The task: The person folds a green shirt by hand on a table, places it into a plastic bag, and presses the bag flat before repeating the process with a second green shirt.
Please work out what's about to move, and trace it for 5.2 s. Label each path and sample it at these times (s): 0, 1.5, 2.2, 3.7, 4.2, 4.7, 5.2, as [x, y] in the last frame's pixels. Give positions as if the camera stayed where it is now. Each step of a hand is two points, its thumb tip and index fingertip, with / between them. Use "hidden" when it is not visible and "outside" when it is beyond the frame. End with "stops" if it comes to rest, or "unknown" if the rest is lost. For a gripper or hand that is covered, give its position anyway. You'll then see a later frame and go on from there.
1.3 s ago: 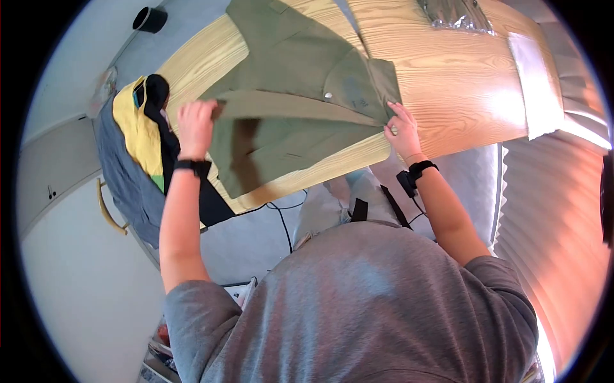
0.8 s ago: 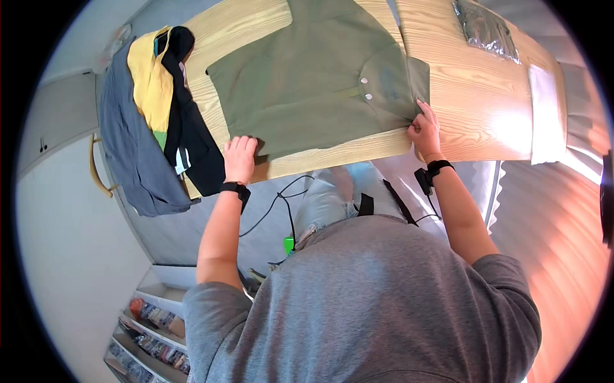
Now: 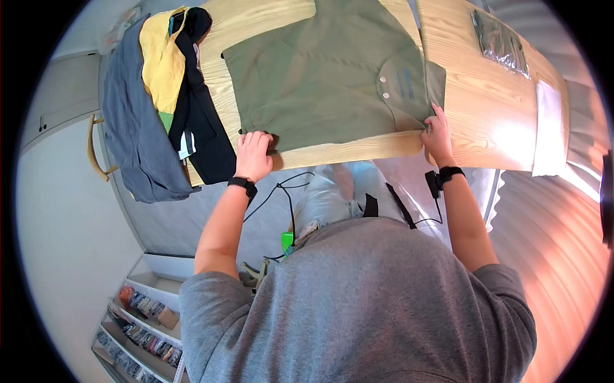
olive green shirt: [331, 84] [326, 64] [326, 83] [348, 88] [352, 89] [340, 93] [337, 95]
left hand: [264, 150]/[271, 137] [239, 51]/[237, 34] [242, 98]/[250, 90] [343, 165]/[354, 151] [376, 198]/[395, 185] [252, 104]/[245, 92] [251, 87]/[243, 80]
right hand: [427, 127]/[430, 122] outside [403, 66]/[415, 72] [415, 54]/[408, 41] [415, 47]/[411, 42] [414, 48]/[412, 46] [407, 48]/[411, 46]

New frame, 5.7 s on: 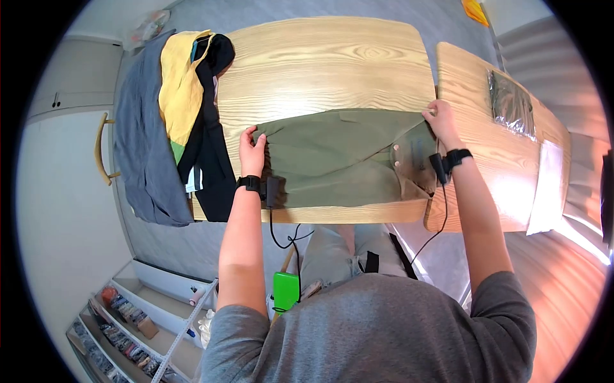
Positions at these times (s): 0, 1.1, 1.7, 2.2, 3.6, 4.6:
olive green shirt: [345, 157] [336, 161] [337, 167] [370, 162] [358, 166] [356, 163]
left hand: [263, 132]/[255, 123] [256, 155]/[245, 158] [265, 183]/[265, 176] [329, 168]/[313, 154] [318, 194]/[323, 173] [301, 176]/[325, 172]
right hand: [423, 109]/[428, 105] [305, 157]/[307, 135] [307, 171]/[308, 150] [335, 180]/[331, 167] [386, 214]/[373, 202] [388, 210]/[381, 193]

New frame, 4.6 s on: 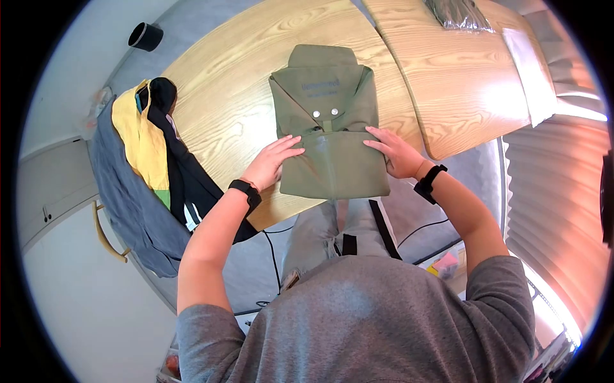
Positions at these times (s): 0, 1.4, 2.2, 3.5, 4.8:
olive green shirt: [328, 124] [321, 91] [321, 110] [329, 119] [342, 116]
clear plastic bag: hidden hidden hidden [535, 76] [501, 54]
left hand: [283, 162]/[302, 148] [274, 85]/[278, 83] [321, 116]/[320, 91] [324, 134]/[311, 106] [311, 110]/[297, 94]
right hand: [383, 156]/[366, 141] [366, 80]/[359, 76] [340, 99]/[332, 81] [528, 88]/[531, 88] [484, 70]/[480, 67]

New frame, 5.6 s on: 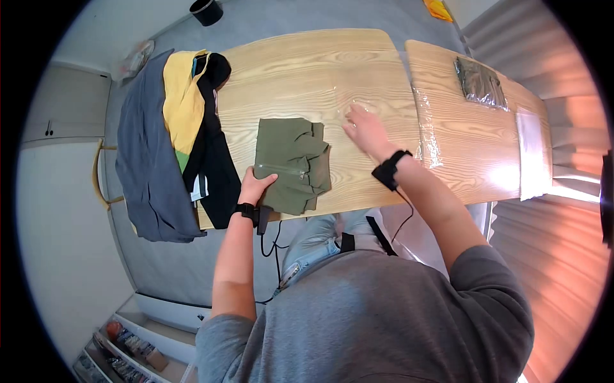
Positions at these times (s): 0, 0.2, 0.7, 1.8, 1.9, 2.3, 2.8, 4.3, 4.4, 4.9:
olive green shirt: [291, 165] [292, 165] [296, 166] [419, 199] [415, 197] [396, 195] [383, 188] [368, 151] [367, 150] [357, 145]
clear plastic bag: [384, 115] [384, 114] [384, 114] [353, 100] [350, 100] [344, 98] [347, 97] [337, 108] stops
left hand: [275, 173]/[263, 167] [255, 161]/[260, 161] [269, 165]/[264, 160] [355, 173]/[364, 156] [355, 170]/[359, 152] [346, 160]/[352, 140] [341, 159]/[351, 142] [330, 179]/[340, 160] [338, 200]/[348, 191] [365, 181]/[361, 168]
right hand: [343, 124]/[348, 117] [323, 156]/[329, 156] [308, 167]/[309, 150] [433, 212]/[431, 199] [430, 210]/[426, 197] [412, 202]/[407, 189] [398, 191]/[389, 184] [380, 164]/[370, 158] [379, 162]/[369, 159] [369, 157]/[359, 156]

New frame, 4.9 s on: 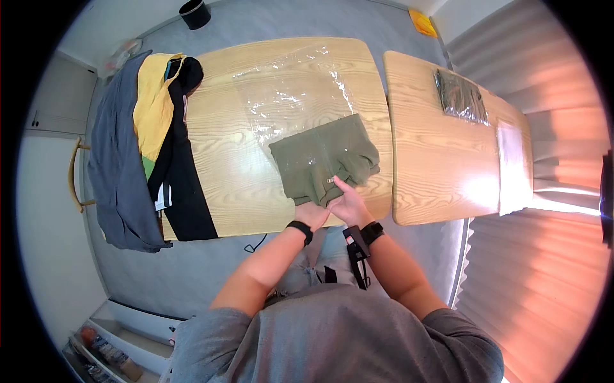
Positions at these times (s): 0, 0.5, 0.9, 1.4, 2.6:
olive green shirt: [323, 159] [297, 126] [285, 107] stops
clear plastic bag: [302, 120] [301, 138] [298, 140] [291, 143] [296, 162]
left hand: [331, 197]/[328, 184] [317, 224]/[308, 193] [315, 241]/[304, 210] [298, 236]/[297, 219] [239, 187]/[251, 172]
right hand: [336, 172]/[325, 170] [305, 139]/[296, 140] [287, 125]/[282, 128] [309, 195]/[306, 191] [363, 176]/[353, 161]

